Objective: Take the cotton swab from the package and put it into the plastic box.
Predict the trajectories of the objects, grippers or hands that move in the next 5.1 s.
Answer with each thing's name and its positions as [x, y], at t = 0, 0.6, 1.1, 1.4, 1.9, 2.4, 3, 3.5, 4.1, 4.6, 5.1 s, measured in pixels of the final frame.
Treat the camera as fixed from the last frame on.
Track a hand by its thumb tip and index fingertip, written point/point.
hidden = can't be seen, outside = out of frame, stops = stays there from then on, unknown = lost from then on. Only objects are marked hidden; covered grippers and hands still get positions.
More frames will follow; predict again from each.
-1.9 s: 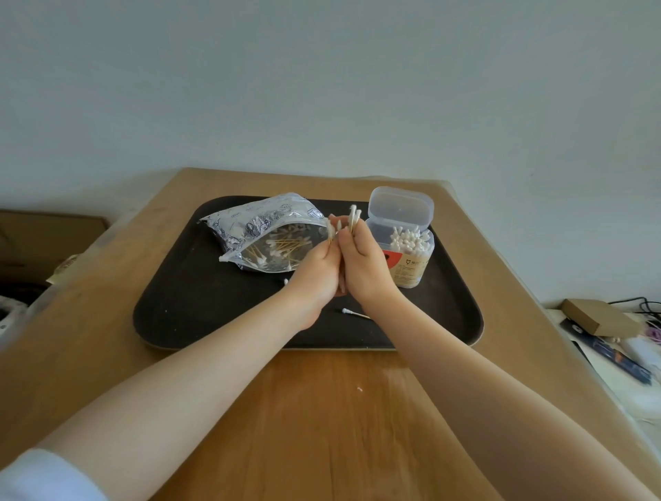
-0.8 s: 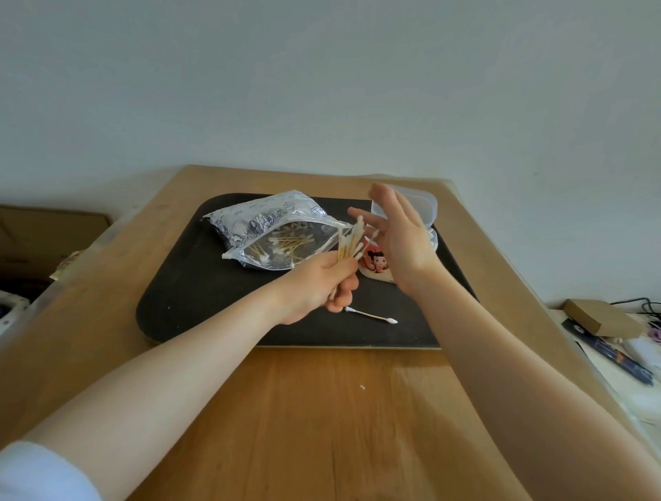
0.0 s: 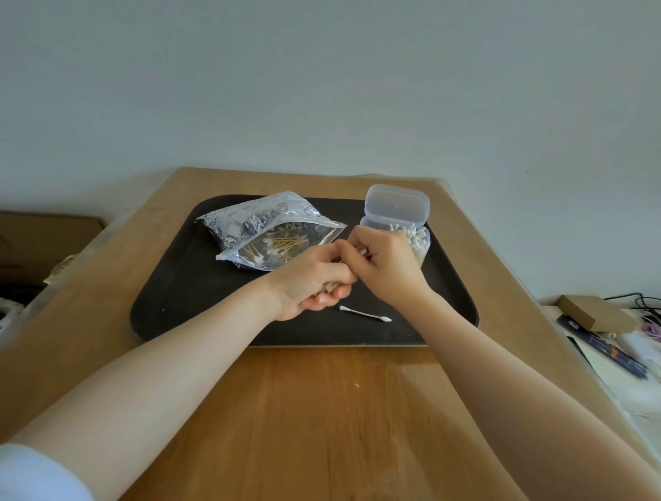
bunch of cotton swabs: [345, 264] [342, 249] [345, 225] [382, 197] hidden hidden hidden hidden hidden hidden hidden
single cotton swab: [366, 314] [366, 314] [366, 314] [366, 314] [366, 314] [366, 314] [350, 297] [340, 248] [383, 207] hidden hidden
single cotton swab: [294, 289] [294, 289] [294, 289] [294, 289] [294, 289] [294, 289] [287, 306] [324, 240] [385, 194] hidden hidden
left hand: [351, 277]/[357, 274] [341, 229]/[348, 243] [333, 203]/[339, 219] [346, 188]/[349, 193] [370, 245]/[364, 235] [321, 260]/[332, 260] [291, 292]/[292, 297] [332, 242]/[342, 249] [365, 231]/[363, 214] [357, 232]/[356, 223] [231, 226]/[258, 193]
right hand: [338, 238]/[347, 256] [355, 214]/[349, 207] [346, 221]/[343, 213] [387, 191]/[382, 187] [363, 233]/[374, 247] [365, 256]/[367, 251] [341, 289]/[330, 274] [343, 245]/[338, 237] [392, 187]/[389, 190] [368, 226]/[383, 246] [302, 245]/[298, 249]

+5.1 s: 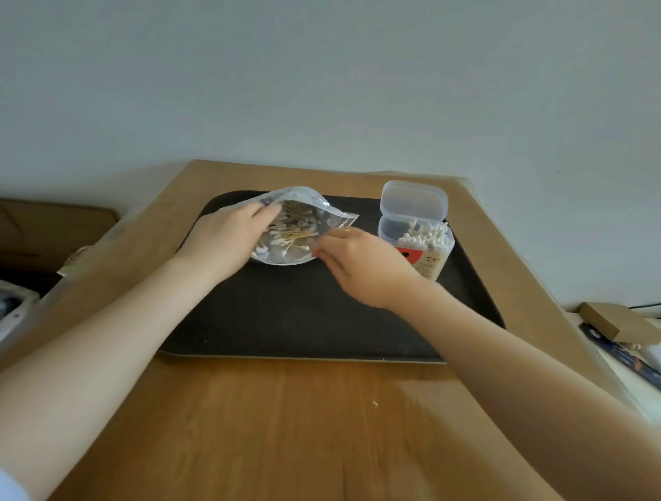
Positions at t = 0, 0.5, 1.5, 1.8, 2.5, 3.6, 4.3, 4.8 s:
plastic zip bag of cotton swabs: [284, 221] [267, 234] [287, 227] [282, 234] stops
bunch of cotton swabs: hidden [285, 234] [329, 257] [345, 272] [359, 259] [356, 263] [348, 280] [344, 287]
left hand: [245, 227]/[274, 192] [271, 258]/[279, 179] [298, 279]/[302, 218] [353, 290]/[349, 265] [372, 267]/[364, 280] [372, 263]/[377, 272] [373, 276]/[380, 284] [376, 262]/[375, 286]
right hand: [320, 251]/[315, 254] [284, 260]/[284, 236] [359, 268]/[346, 261] [370, 271]/[344, 256] [368, 263]/[360, 238] [371, 258]/[343, 228] [367, 280]/[336, 223] [358, 267]/[340, 233]

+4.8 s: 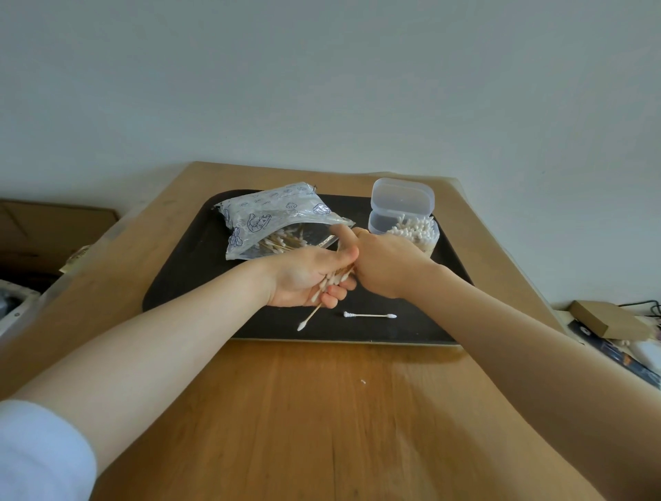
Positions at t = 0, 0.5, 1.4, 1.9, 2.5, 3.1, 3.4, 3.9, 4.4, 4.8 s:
bunch of cotton swabs: [335, 275] [332, 265] [320, 239] [304, 205] [299, 204] [277, 223] [261, 212] [284, 225] [328, 231] [336, 233]
single cotton swab: [370, 315] [370, 315] [370, 315] [370, 315] [370, 315] [297, 264] [290, 261] [314, 257] [354, 243] [362, 233]
left hand: [363, 249]/[363, 273] [353, 261]/[346, 270] [330, 230]/[343, 245] [312, 200]/[329, 213] [310, 208]/[322, 206] [290, 226]/[286, 236] [268, 215]/[260, 211] [289, 222]/[285, 235] [338, 228]/[349, 231] [347, 235]/[357, 251]
right hand: [348, 256]/[331, 225] [350, 261]/[339, 208] [326, 228]/[322, 236] [346, 238]/[308, 248] [321, 209]/[292, 225] [296, 273]/[310, 246] [299, 262]/[304, 247] [333, 260]/[332, 260] [337, 246]/[337, 255] [343, 241]/[347, 236]

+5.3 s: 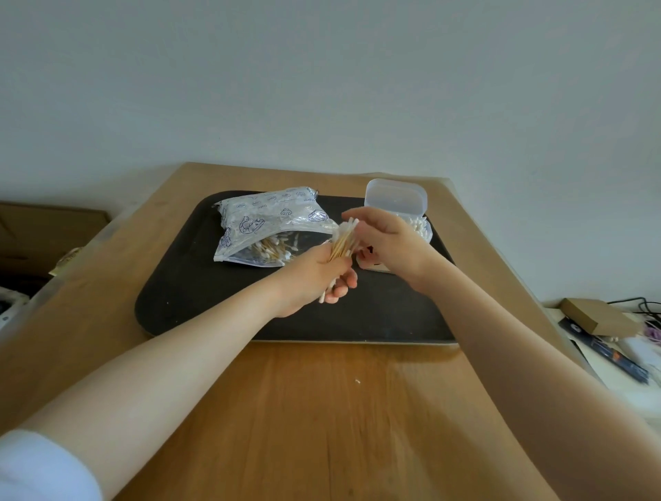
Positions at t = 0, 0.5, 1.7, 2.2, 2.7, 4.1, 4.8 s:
bunch of cotton swabs: [340, 248] [330, 207] [371, 233] [371, 207] [393, 200] hidden hidden
left hand: [353, 258]/[361, 263] [347, 202]/[373, 228] [380, 223]/[378, 228] [353, 184]/[369, 193] [387, 248]/[371, 228] [245, 235]/[269, 210] [263, 249]/[279, 195]
right hand: [354, 222]/[340, 213] [384, 222]/[349, 229] [374, 200]/[380, 218] [379, 197]/[380, 200] [396, 184]/[395, 186] [301, 249]/[305, 253] [273, 254]/[274, 239]

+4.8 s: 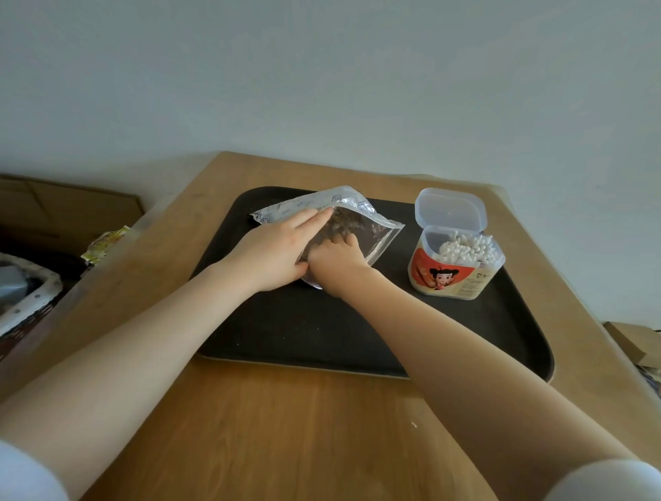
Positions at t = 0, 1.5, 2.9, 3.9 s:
bunch of cotton swabs: [339, 233] [383, 229] [399, 276] [395, 205]
left hand: [307, 258]/[330, 200] [383, 214]/[400, 215] [427, 247]/[421, 285] [407, 196]/[415, 219]
right hand: [316, 262]/[316, 246] [378, 271]/[408, 216] [421, 222]/[406, 235] [441, 237]/[383, 232]

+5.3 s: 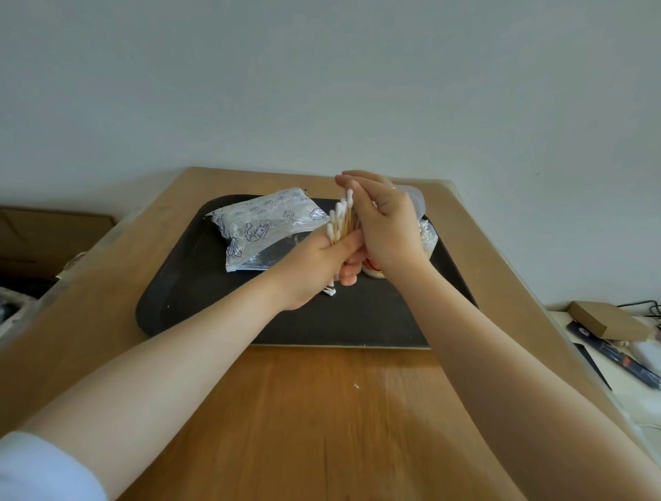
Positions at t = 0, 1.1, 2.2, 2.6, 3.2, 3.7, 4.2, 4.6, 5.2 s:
plastic zip bag of cotton swabs: [268, 228] [268, 228] [268, 228] [268, 228] [268, 228] [268, 228] [268, 228] [278, 222] [281, 229]
bunch of cotton swabs: [342, 225] [342, 233] [368, 209] [394, 203] [385, 233] hidden hidden hidden hidden
pair of cotton swabs: [328, 290] [328, 290] [328, 290] [328, 290] [328, 290] [328, 290] [328, 290] [302, 280] hidden
left hand: [364, 229]/[362, 247] [355, 258]/[354, 261] [348, 189]/[364, 204] [380, 230]/[379, 221] [386, 235]/[373, 214] [390, 262]/[377, 232] [309, 240]/[319, 241] [250, 233]/[273, 202] [273, 254]/[278, 182]
right hand: [352, 184]/[338, 179] [333, 211]/[338, 214] [369, 188]/[376, 196] [393, 187]/[396, 192] [380, 217]/[387, 218] [363, 250]/[383, 258] [363, 233]/[372, 223] [306, 280]/[309, 274] [309, 238]/[308, 238]

